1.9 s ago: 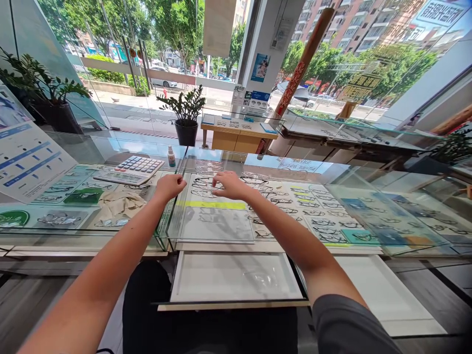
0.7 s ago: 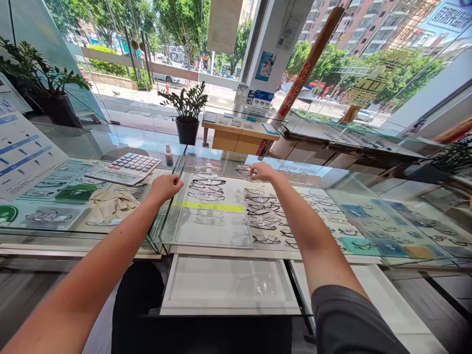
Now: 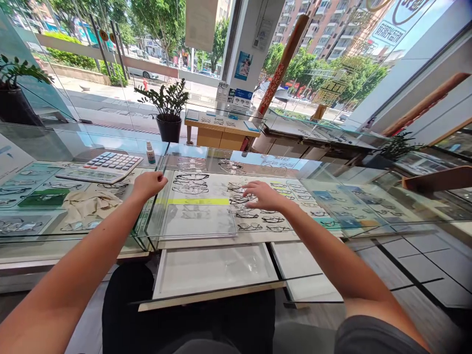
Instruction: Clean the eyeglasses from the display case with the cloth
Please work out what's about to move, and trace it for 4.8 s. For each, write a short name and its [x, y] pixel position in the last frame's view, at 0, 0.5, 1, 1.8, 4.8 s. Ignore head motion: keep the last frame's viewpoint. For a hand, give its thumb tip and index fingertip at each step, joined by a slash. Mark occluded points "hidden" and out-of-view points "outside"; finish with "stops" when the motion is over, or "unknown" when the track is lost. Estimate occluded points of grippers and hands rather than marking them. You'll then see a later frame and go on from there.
left hand: [165, 180]/[160, 185] [164, 179]/[159, 184] [164, 179]/[159, 184] [164, 179]/[159, 185] [183, 314]/[179, 313]
right hand: [246, 206]/[244, 200] [242, 208]/[241, 202] [247, 204]/[249, 204] [237, 191]/[238, 191] unknown

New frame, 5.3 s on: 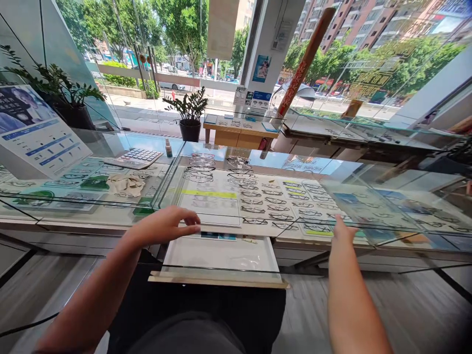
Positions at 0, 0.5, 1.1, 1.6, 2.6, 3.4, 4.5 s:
clear-framed eyeglasses: [237, 163] [242, 165] [241, 166] [208, 151] [214, 150] [221, 150] [221, 151]
left hand: [202, 227]/[200, 229] [236, 175]/[236, 175] [237, 168]/[233, 171] [210, 144]/[206, 150] [216, 152]/[212, 152] [220, 156]/[218, 156] [212, 147]/[208, 148]
right hand: [332, 214]/[354, 227] [339, 216]/[357, 225] [347, 196]/[379, 191] [215, 156]/[215, 159] [223, 150]/[223, 156] [220, 152]/[239, 138] [224, 162]/[225, 147]

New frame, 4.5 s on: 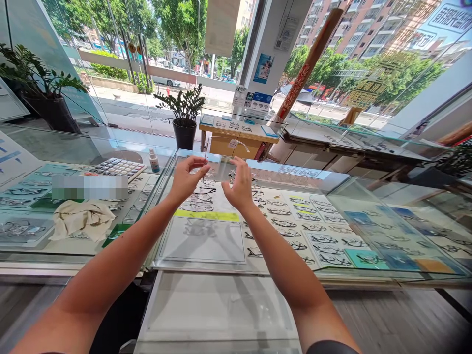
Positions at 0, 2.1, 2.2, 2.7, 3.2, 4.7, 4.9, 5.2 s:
clear-framed eyeglasses: [221, 165] [234, 162] [235, 164] [221, 172] [224, 168] [228, 167] stops
small spray bottle: [154, 161] [167, 152] [177, 153] [198, 172] [201, 175] [155, 163] stops
left hand: [212, 166]/[206, 165] [177, 158]/[169, 151] [187, 159]/[181, 155] [199, 155]/[203, 174] [207, 162]/[206, 177] [166, 168]/[154, 157] [163, 165]/[143, 150] [134, 169]/[130, 160]
right hand: [226, 181]/[228, 162] [226, 171]/[224, 165] [227, 172]/[225, 168] [219, 180]/[213, 179] [224, 177]/[216, 175] [230, 172]/[223, 171] stops

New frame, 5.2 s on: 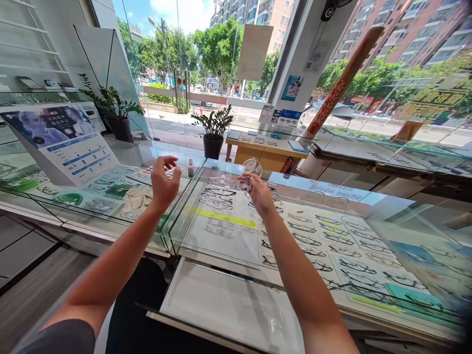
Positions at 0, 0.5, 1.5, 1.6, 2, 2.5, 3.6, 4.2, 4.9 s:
clear-framed eyeglasses: [249, 173] [248, 175] [256, 172] [256, 172] [256, 174] [258, 173] [272, 172] [259, 175] [260, 175]
beige cleaning cloth: [137, 201] [143, 202] [227, 192] [227, 192] [225, 189] [229, 189] [245, 199] [240, 206] [236, 200]
left hand: [179, 168]/[177, 161] [138, 198]/[133, 203] [233, 172]/[230, 171] [230, 174]/[228, 172] [224, 169]/[219, 167] [224, 169]/[219, 166] [235, 184]/[237, 181] [244, 192]/[236, 200] [239, 184]/[233, 185]
right hand: [249, 176]/[244, 176] [247, 177]/[241, 177] [256, 174]/[250, 174] [256, 174]/[249, 174] [264, 175]/[254, 176] [265, 175]/[255, 175] [278, 173]/[273, 174] [264, 176]/[258, 179] [266, 173]/[260, 176]

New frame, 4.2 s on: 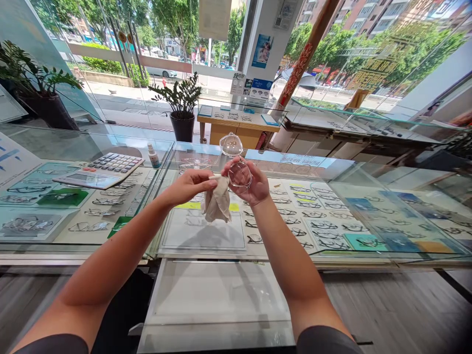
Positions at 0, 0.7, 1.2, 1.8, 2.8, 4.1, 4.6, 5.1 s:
clear-framed eyeglasses: [235, 158] [236, 158] [231, 160] [227, 162] [229, 158] [223, 161] stops
beige cleaning cloth: [218, 200] [212, 192] [205, 197] [201, 203] [209, 189] [214, 196] stops
left hand: [220, 183]/[212, 192] [213, 173]/[206, 175] [218, 181]/[207, 189] [216, 186]/[209, 192] [210, 167]/[199, 170] [220, 177]/[222, 188] [222, 187]/[225, 181] [220, 177]/[222, 188]
right hand: [241, 158]/[235, 162] [243, 155]/[237, 159] [238, 158]/[229, 162] [235, 161]/[225, 165] [230, 158]/[223, 158] [223, 168]/[214, 168] stops

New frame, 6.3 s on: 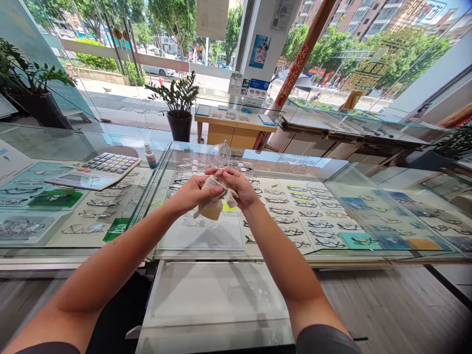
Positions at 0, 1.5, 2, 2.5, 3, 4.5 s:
clear-framed eyeglasses: [223, 165] [229, 161] [235, 158] [243, 153] [240, 155] [216, 161]
beige cleaning cloth: [212, 199] [221, 189] [223, 187] [226, 183] [225, 184] [209, 188]
left hand: [226, 192]/[219, 195] [224, 183]/[222, 187] [220, 174]/[216, 188] [219, 175]/[214, 179] [214, 175]/[214, 178] [222, 177]/[216, 175]
right hand: [222, 173]/[217, 177] [228, 162]/[225, 168] [236, 158]/[230, 163] [243, 154]/[238, 159] [240, 154]/[234, 160] [217, 166]/[208, 168]

